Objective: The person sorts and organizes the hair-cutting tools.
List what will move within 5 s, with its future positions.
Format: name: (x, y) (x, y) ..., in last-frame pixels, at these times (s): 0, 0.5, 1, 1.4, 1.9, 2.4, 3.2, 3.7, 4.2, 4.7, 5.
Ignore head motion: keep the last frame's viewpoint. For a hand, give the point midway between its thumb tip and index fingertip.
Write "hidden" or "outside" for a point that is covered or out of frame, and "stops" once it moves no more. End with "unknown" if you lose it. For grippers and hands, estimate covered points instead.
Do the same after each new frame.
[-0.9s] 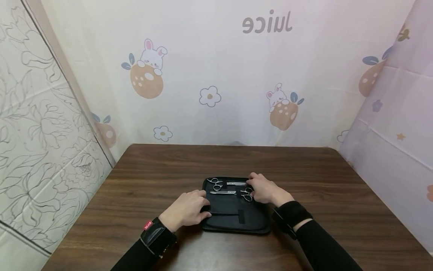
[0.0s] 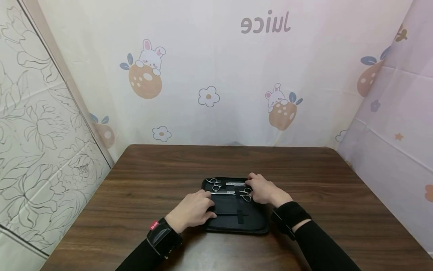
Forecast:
black tail comb: (216, 212) (222, 212) (224, 213) (224, 213) (226, 213) (228, 213) stops

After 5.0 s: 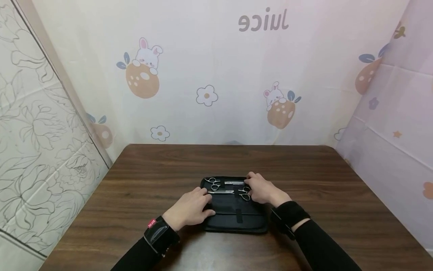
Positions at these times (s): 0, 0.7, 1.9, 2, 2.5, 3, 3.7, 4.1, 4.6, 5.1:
left hand: (217, 211) (211, 190) (210, 182) (211, 182) (211, 181) (211, 181) (213, 182) (213, 181) (212, 179) (212, 175)
right hand: (254, 189) (254, 187) (260, 181) (260, 181) (260, 181) (260, 183) (261, 183) (261, 182) (260, 179) (260, 175)

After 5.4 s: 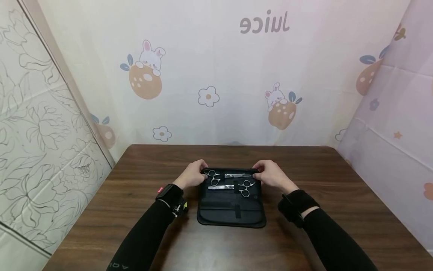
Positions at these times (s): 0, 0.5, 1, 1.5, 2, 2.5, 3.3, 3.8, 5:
black zippered tool case: (231, 198) (232, 194) (231, 188) (231, 188) (231, 190) (231, 193) (231, 196) (232, 195) (231, 189)
left hand: (213, 174) (213, 170) (214, 167) (214, 169) (221, 171) (222, 176) (225, 186) stops
right hand: (260, 173) (260, 170) (261, 167) (260, 170) (256, 172) (256, 177) (255, 187) (251, 188) (249, 186)

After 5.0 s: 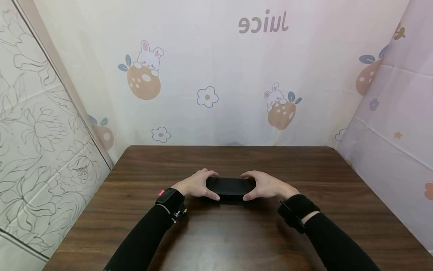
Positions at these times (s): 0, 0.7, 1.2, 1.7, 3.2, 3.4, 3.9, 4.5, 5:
right hand: (249, 187) (249, 188) (249, 190) (259, 181) (268, 185) (271, 188) stops

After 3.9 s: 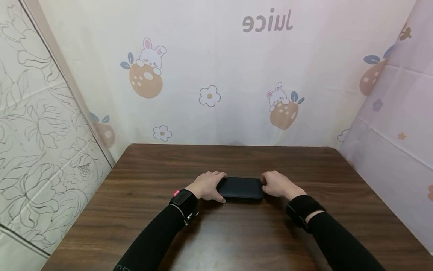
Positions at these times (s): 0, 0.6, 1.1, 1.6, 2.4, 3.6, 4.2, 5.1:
right hand: (270, 187) (270, 188) (271, 190) (272, 194) (273, 197) stops

